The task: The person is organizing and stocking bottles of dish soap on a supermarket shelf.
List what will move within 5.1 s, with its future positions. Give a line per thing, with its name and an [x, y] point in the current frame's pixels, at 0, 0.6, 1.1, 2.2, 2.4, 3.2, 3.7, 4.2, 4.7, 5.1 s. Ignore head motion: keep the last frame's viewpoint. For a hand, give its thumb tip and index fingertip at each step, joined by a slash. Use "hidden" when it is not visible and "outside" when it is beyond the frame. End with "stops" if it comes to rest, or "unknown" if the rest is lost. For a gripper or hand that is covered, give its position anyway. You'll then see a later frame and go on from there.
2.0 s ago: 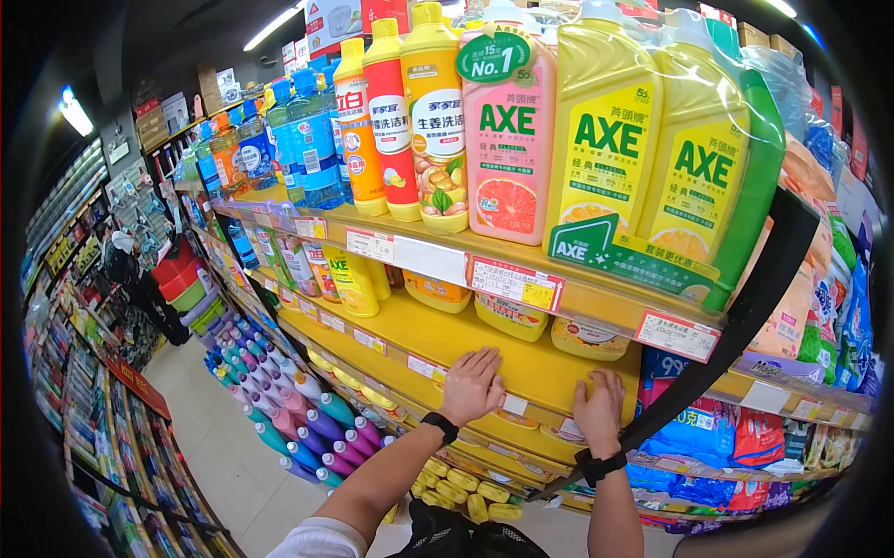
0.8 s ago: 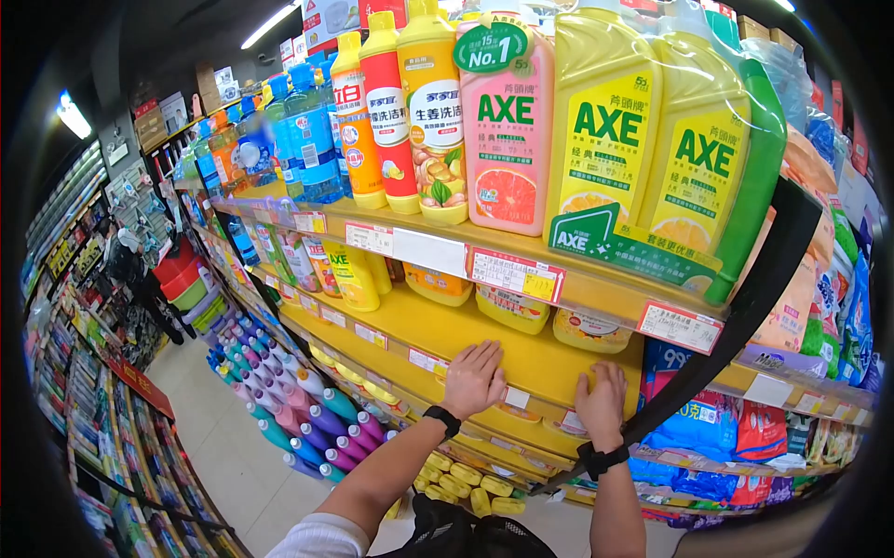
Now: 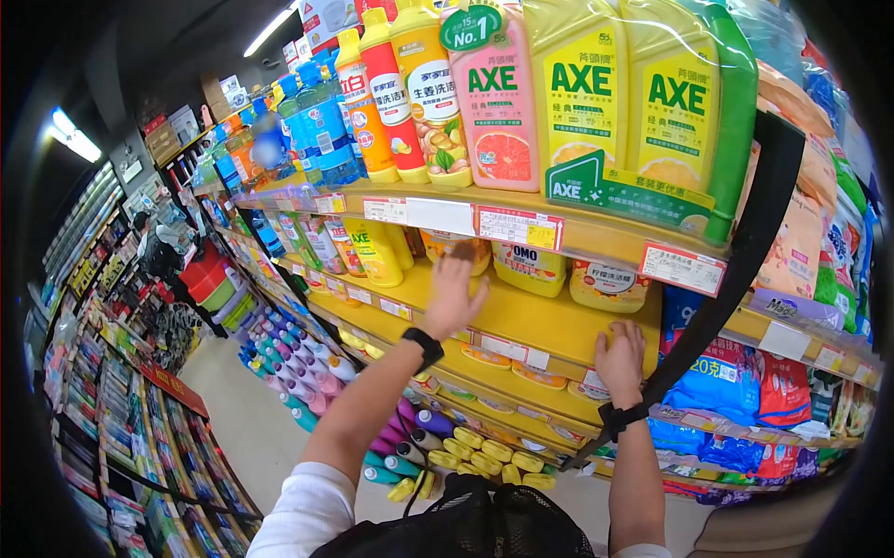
yellow dish soap jug with orange label: [461, 252] [461, 252] hidden [438, 273] [436, 274] [439, 274] [438, 274] [443, 272] [474, 283] [542, 289]
yellow lemon dish soap jug with red and white label: [609, 285] [609, 285] [609, 285] [609, 285] [607, 280] [590, 276] [551, 266] [532, 262] stops
left hand: [485, 281]/[475, 251] [476, 224]/[471, 203] unknown
right hand: [603, 336]/[612, 328] [604, 335]/[612, 328] [604, 335]/[612, 328] [621, 303]/[661, 277] [620, 285]/[663, 267] [595, 284]/[628, 265] [554, 278]/[590, 257] [539, 278]/[574, 253] [540, 319]/[574, 287] [551, 343]/[592, 306]

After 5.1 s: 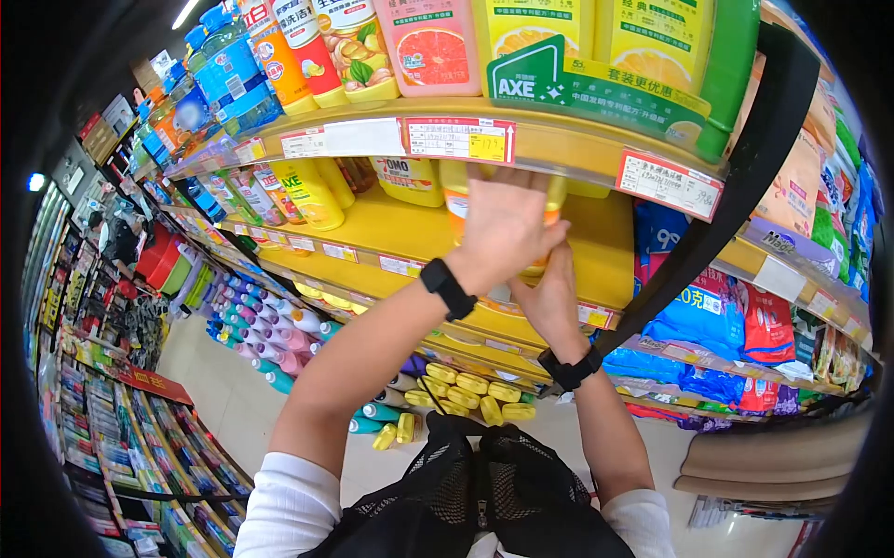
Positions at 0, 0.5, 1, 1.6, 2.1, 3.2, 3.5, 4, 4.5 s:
yellow dish soap jug with orange label: [496, 212] [556, 204] [553, 204] [575, 211] stops
left hand: [562, 224]/[549, 159] [637, 217]/[634, 191] [616, 217]/[617, 189] [397, 250]/[390, 230] stops
right hand: [512, 273]/[556, 229] [587, 231]/[614, 210] [580, 237]/[624, 215] [596, 241]/[627, 222] [587, 246]/[614, 240] stops

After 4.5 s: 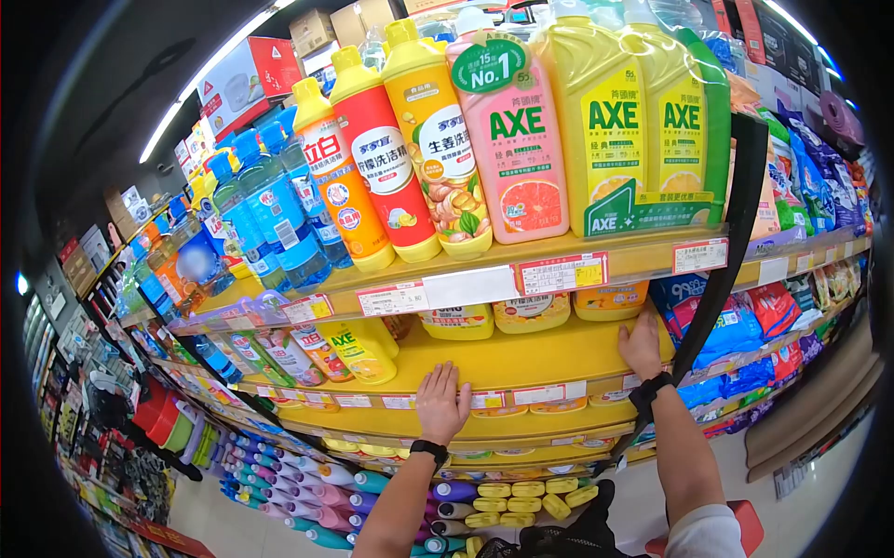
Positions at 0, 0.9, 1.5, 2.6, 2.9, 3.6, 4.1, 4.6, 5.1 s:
yellow dish soap jug with orange label: [610, 303] [610, 303] [610, 303] [610, 303] [610, 303] [610, 303] [610, 303] [609, 300] [584, 305]
yellow OMO dish soap jug: [455, 321] [455, 321] [455, 321] [455, 321] [464, 322] [463, 324] [452, 350] [456, 352] [459, 349]
right hand: [624, 329]/[641, 310] [624, 329]/[642, 311] [624, 330]/[641, 309] [622, 330]/[643, 307] [622, 329]/[644, 305] [623, 329]/[646, 302] [622, 327]/[639, 311] [622, 296]/[638, 265] [595, 297]/[611, 267]

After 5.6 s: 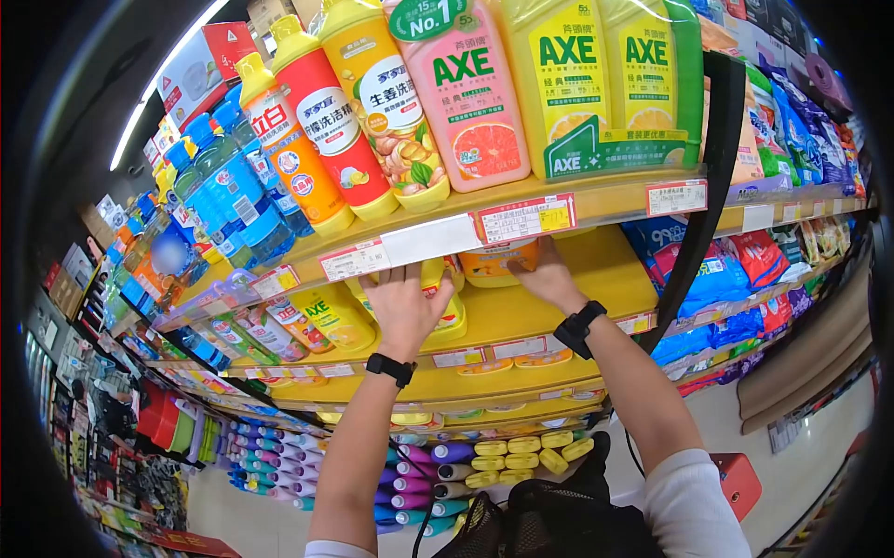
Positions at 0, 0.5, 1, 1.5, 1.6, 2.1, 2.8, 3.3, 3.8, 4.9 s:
yellow OMO dish soap jug: [433, 307] [444, 307] [533, 280] [571, 262] [569, 263] [560, 268] [580, 250] stops
left hand: [443, 273]/[415, 243] [460, 269]/[432, 238] [600, 260]/[576, 216] [642, 231]/[628, 208] [638, 218]/[627, 204] unknown
right hand: [511, 264]/[534, 224] [511, 322]/[538, 276] [560, 318]/[583, 270] [604, 269]/[626, 230] [602, 264]/[619, 229] [598, 265]/[608, 235] [596, 287]/[604, 275] [584, 286]/[593, 288] [585, 283]/[596, 293] [588, 286]/[598, 297]

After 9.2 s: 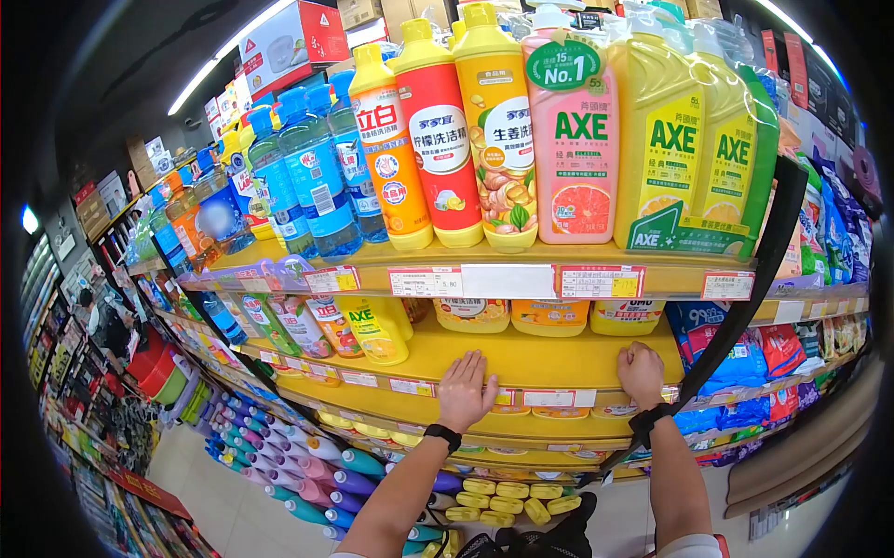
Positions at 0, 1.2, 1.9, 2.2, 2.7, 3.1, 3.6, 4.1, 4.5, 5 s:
yellow OMO dish soap jug: [626, 318] [626, 318] [626, 318] [626, 318] [626, 318] [626, 318] [621, 318] [570, 314] [553, 312] [567, 315]
yellow lemon dish soap jug with red and white label: [471, 314] [471, 314] [468, 318] [467, 319] [462, 336] [464, 336] [467, 337] [466, 337] [466, 336] [480, 343]
right hand: [624, 352]/[631, 363] [624, 352]/[628, 360] [624, 353]/[630, 360] [625, 353]/[629, 360] [623, 354]/[629, 362] [651, 321]/[668, 302] [645, 307]/[649, 290] [590, 316]/[604, 288] [567, 317]/[582, 281] [608, 361]/[620, 325]

